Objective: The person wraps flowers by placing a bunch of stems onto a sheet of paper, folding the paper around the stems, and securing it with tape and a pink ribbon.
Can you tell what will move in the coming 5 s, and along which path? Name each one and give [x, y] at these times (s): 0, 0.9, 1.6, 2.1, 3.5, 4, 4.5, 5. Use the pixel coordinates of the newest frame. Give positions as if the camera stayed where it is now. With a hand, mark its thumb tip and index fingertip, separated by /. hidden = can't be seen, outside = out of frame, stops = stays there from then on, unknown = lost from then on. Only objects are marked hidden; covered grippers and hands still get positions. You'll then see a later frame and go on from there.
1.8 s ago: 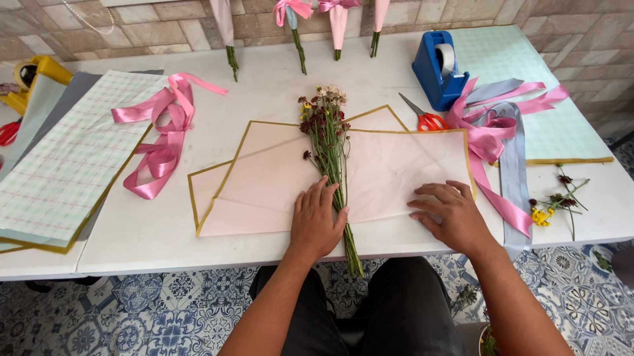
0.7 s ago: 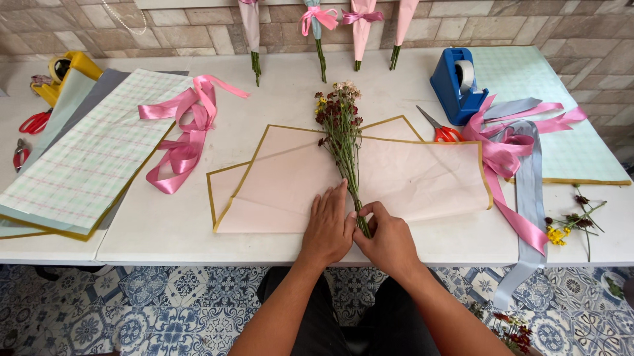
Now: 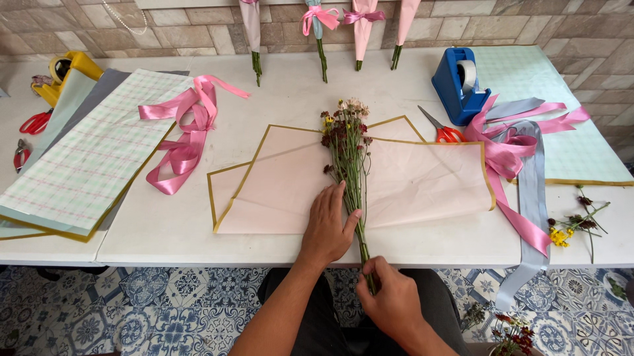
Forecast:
left hand: [357, 211]/[344, 183] [354, 218]/[348, 190] [352, 217]/[351, 192] [352, 218]/[351, 192] [353, 218]/[353, 187] [402, 227]/[399, 218] [390, 212]/[381, 217] [393, 225]/[389, 212]
right hand: [363, 279]/[368, 274] [344, 298]/[351, 294] [410, 223]/[406, 218] [395, 202]/[403, 204] [470, 212]/[464, 197] [465, 184]/[459, 167] [411, 142]/[408, 124] [418, 166]/[415, 138]

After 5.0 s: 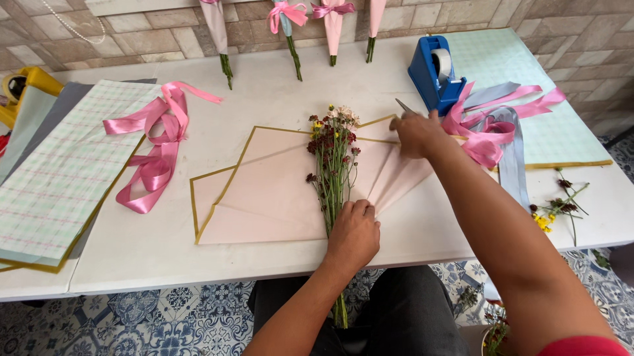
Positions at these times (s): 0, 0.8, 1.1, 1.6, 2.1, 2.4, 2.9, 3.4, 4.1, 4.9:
pale pink gold-edged wrapping paper: [335, 183] [338, 186] [336, 182] [327, 173] [322, 174] [322, 174] [327, 171] [327, 172] [323, 169] [318, 168]
left hand: [377, 225]/[372, 211] [380, 214]/[373, 212] [373, 220]/[366, 203] [353, 205]/[345, 196] [340, 204]/[341, 198] [339, 205]/[343, 204] [340, 205]/[340, 195] [339, 201]/[336, 188] [334, 202]/[336, 192] [339, 210]/[338, 197]
right hand: [399, 161]/[394, 132] [406, 204]/[398, 195] [399, 191]/[395, 188] [344, 168]/[347, 164] [335, 168]/[340, 166] [337, 172]/[338, 167] [354, 204]/[358, 200] [346, 213]/[346, 207] [342, 200]/[336, 178] [334, 187]/[335, 184]

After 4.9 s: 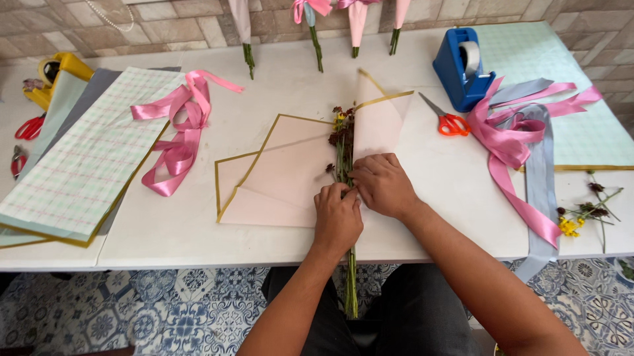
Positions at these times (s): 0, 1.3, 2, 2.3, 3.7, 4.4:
pale pink gold-edged wrapping paper: [338, 161] [333, 158] [334, 157] [335, 156] [337, 153] [347, 148]
left hand: [357, 204]/[357, 191] [276, 198]/[254, 176] [298, 183]/[298, 169] [294, 174]/[298, 153] [298, 174]/[268, 150] [320, 177]/[287, 150]

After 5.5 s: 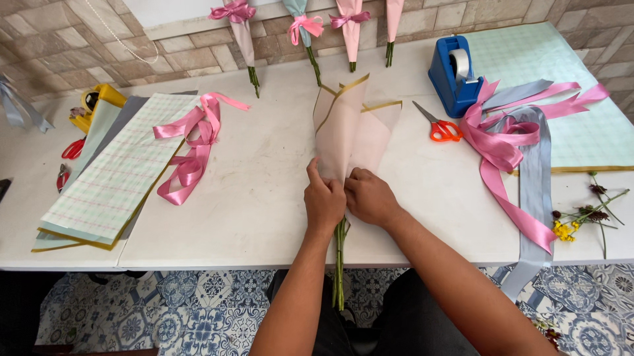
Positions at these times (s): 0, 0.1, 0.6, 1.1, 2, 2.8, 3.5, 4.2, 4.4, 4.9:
pale pink gold-edged wrapping paper: [349, 138] [348, 140] [340, 143] [334, 142] [333, 137] [332, 146] [335, 145] [342, 145] [343, 145] [347, 141]
left hand: [332, 183]/[319, 161] [331, 192]/[330, 172] [338, 210]/[332, 200] [329, 208]/[328, 207] [325, 206]/[326, 208] [335, 206]/[325, 195] [337, 208]/[328, 206] [341, 194]/[340, 192] stops
right hand: [347, 193]/[349, 194] [350, 192]/[347, 192] [349, 200]/[350, 195] [339, 211]/[345, 204] [343, 192]/[346, 195] [337, 192]/[340, 193] [341, 196]/[354, 215] [340, 193]/[342, 196] [337, 203]/[340, 196] [342, 202]/[347, 200]

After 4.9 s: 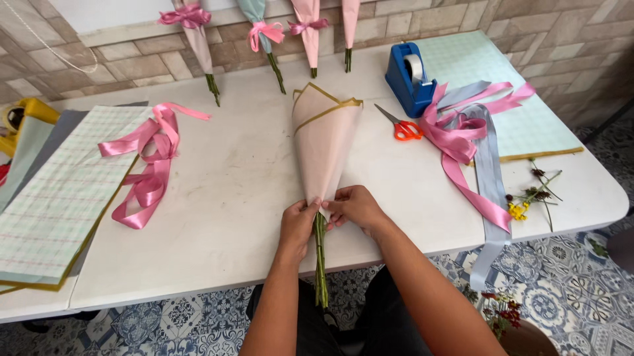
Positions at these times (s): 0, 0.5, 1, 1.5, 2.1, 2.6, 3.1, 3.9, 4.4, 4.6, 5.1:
pale pink gold-edged wrapping paper: [324, 146] [328, 147] [312, 138] [329, 143] [324, 145] [323, 144] [325, 143] [314, 140] stops
left hand: [323, 198]/[322, 199] [333, 204]/[324, 199] [328, 214]/[327, 207] [327, 210]/[328, 209] [328, 209]/[325, 204] [330, 208]/[328, 207] [322, 204]/[322, 198] [389, 134]/[391, 131] [423, 98]/[415, 89] [420, 97]/[415, 94] [418, 80]/[417, 55]
right hand: [324, 207]/[327, 205] [324, 201]/[325, 203] [318, 206]/[322, 202] [319, 206]/[325, 205] [329, 198]/[343, 200] [344, 196]/[349, 197] [337, 209]/[336, 200] [424, 106]/[419, 103] [426, 81]/[432, 87] [424, 84]/[432, 85] [428, 76]/[431, 79]

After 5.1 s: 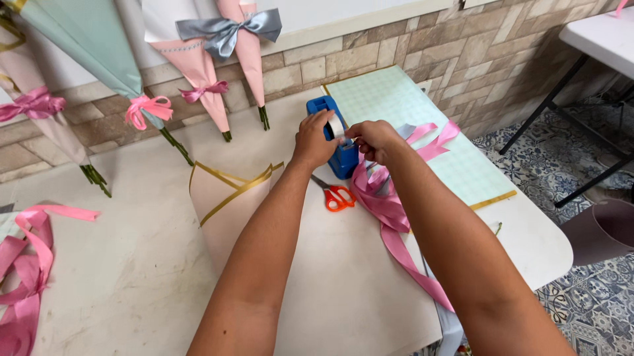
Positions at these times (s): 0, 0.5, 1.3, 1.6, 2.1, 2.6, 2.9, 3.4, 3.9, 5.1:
pale pink gold-edged wrapping paper: [230, 220] [230, 220] [230, 220] [230, 220] [230, 220] [230, 220] [230, 220] [230, 220] [230, 220] [244, 223]
small piece of clear tape: [345, 139] [347, 137] [347, 144] [348, 147] [349, 147] [351, 150] [351, 151] [358, 145] [309, 217] [245, 334]
left hand: [338, 139]/[332, 111] [340, 137]/[335, 111] [338, 140]/[334, 113] [336, 142]/[337, 116] [349, 141]/[346, 160] [352, 149]/[352, 158] [352, 151]/[352, 156] [356, 141]/[353, 138] [301, 220]/[299, 217] [241, 329]/[237, 331]
right hand: [348, 135]/[353, 137] [352, 133]/[356, 135] [352, 148]/[357, 151] [355, 152]/[359, 155] [354, 157]/[359, 163] [353, 160]/[360, 162] [353, 158]/[357, 160] [359, 156]/[359, 153] [315, 230]/[316, 208] [246, 335]/[287, 270]

